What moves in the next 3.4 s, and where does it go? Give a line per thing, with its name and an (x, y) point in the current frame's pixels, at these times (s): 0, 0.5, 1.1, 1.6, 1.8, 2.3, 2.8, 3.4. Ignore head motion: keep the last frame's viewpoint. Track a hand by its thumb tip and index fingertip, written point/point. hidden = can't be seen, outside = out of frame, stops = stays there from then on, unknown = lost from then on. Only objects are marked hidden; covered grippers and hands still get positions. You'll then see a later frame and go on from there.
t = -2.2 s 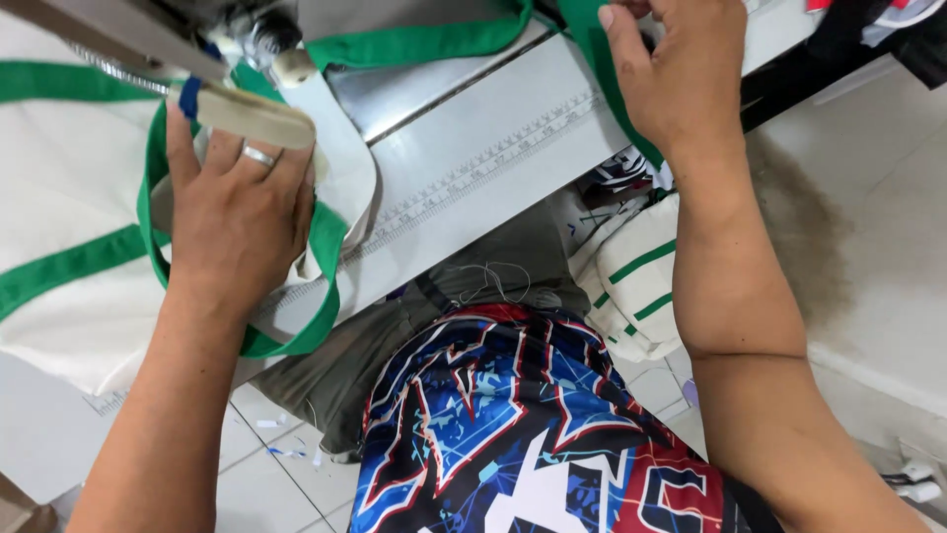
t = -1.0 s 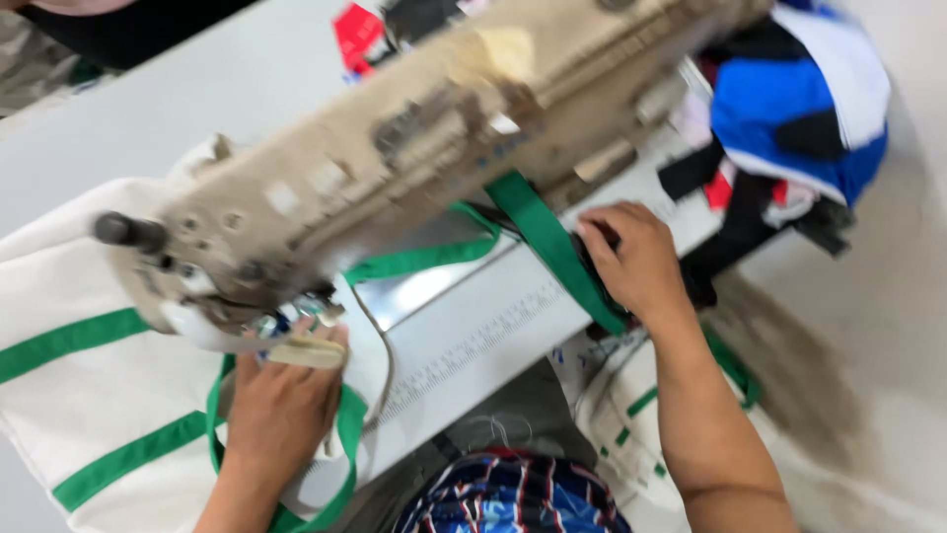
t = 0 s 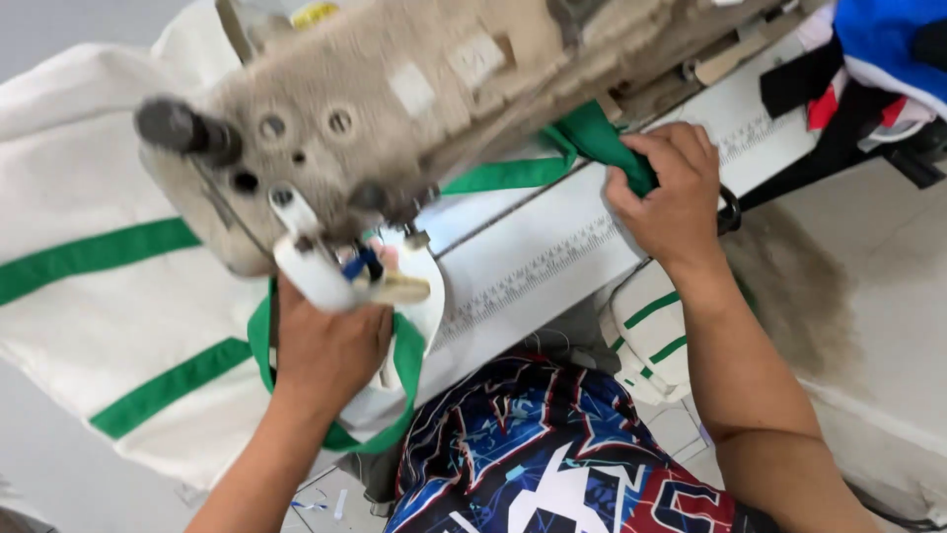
white canvas tote bag with green handles: (163, 289) (153, 322) (218, 352) (220, 356) stops
small orange tailor's chalk: hidden (567, 97) (563, 101) (560, 103) (581, 95) (373, 264) hidden hidden
left hand: (390, 298)/(390, 267) (391, 308)/(391, 290) (376, 303)/(382, 286) (378, 299)/(387, 278) stops
right hand: (609, 175)/(622, 150) (598, 127)/(597, 103) (567, 90)/(570, 92) (559, 93)/(574, 96) (573, 101)/(578, 94) (380, 255)/(380, 252) (370, 270)/(360, 267) (573, 142)/(553, 132)

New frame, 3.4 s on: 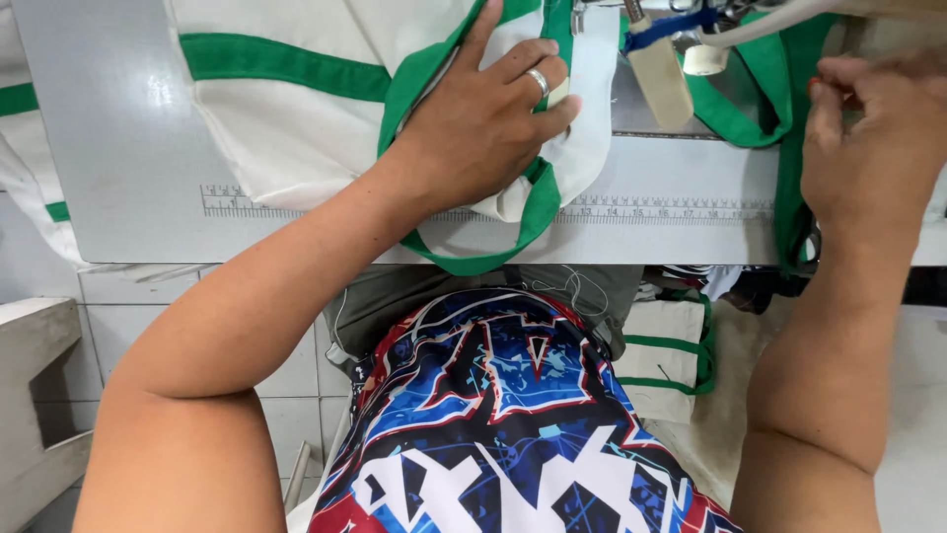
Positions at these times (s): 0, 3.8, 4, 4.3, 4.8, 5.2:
white canvas tote bag with green handles: (363, 67) (410, 38) (419, 12) (399, 43) (395, 52) (414, 59)
right hand: (832, 85)/(821, 62) (564, 180)/(560, 141) (554, 185)/(563, 145) (521, 230)/(542, 138) (530, 220)/(534, 185) (554, 255)/(526, 230)

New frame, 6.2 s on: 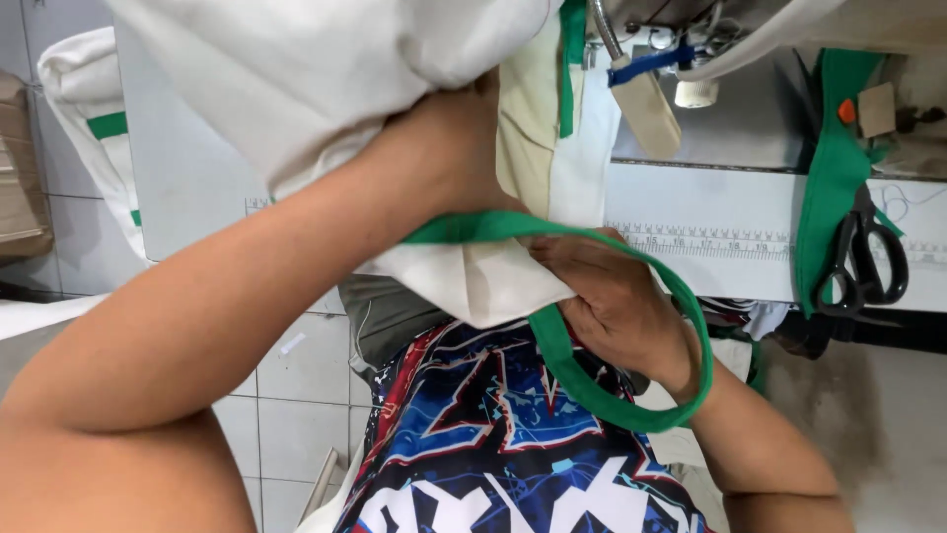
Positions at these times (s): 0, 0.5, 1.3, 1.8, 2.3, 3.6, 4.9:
white canvas tote bag with green handles: (370, 96) (383, 79) (387, 119) (393, 143) (387, 146) (388, 161) (402, 167)
left hand: (514, 223)/(478, 68) (511, 157)/(531, 134) (568, 133)/(529, 151) (592, 125)/(568, 143) (567, 137)/(570, 133) (539, 165)/(540, 151) unknown
right hand: (548, 277)/(520, 257) (560, 292)/(528, 253) (537, 298)/(524, 276) (531, 304)/(519, 286) (525, 306)/(510, 280) (523, 294)/(509, 274) (562, 179)/(578, 125)

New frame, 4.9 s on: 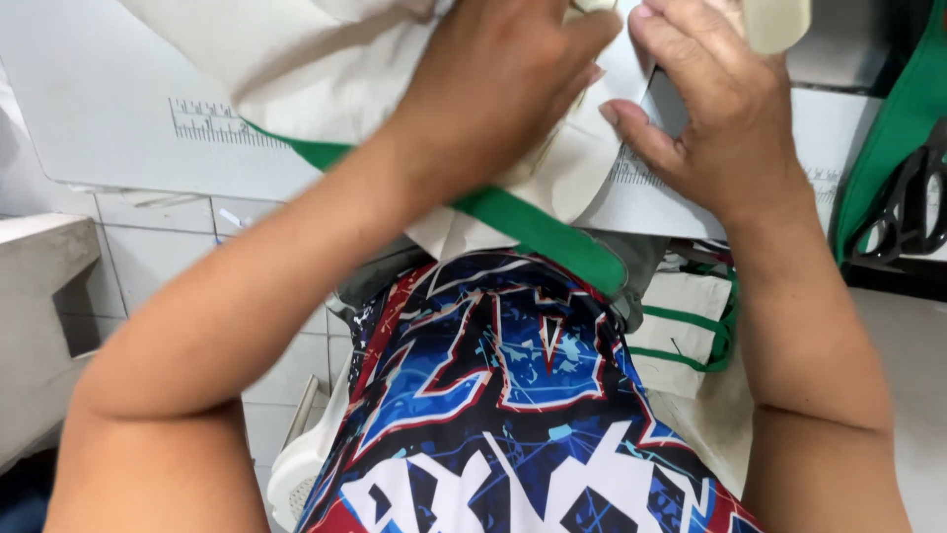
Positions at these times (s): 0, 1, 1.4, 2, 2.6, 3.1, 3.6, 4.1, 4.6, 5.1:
right hand: (604, 94)/(636, 16) (600, 118)/(580, 113) (598, 138)/(583, 113) (602, 128)/(600, 121) (567, 120)/(579, 106) (605, 175)/(587, 152) (603, 159)/(585, 157) (589, 186)/(586, 158) (599, 186)/(585, 173) (589, 200)/(586, 206)

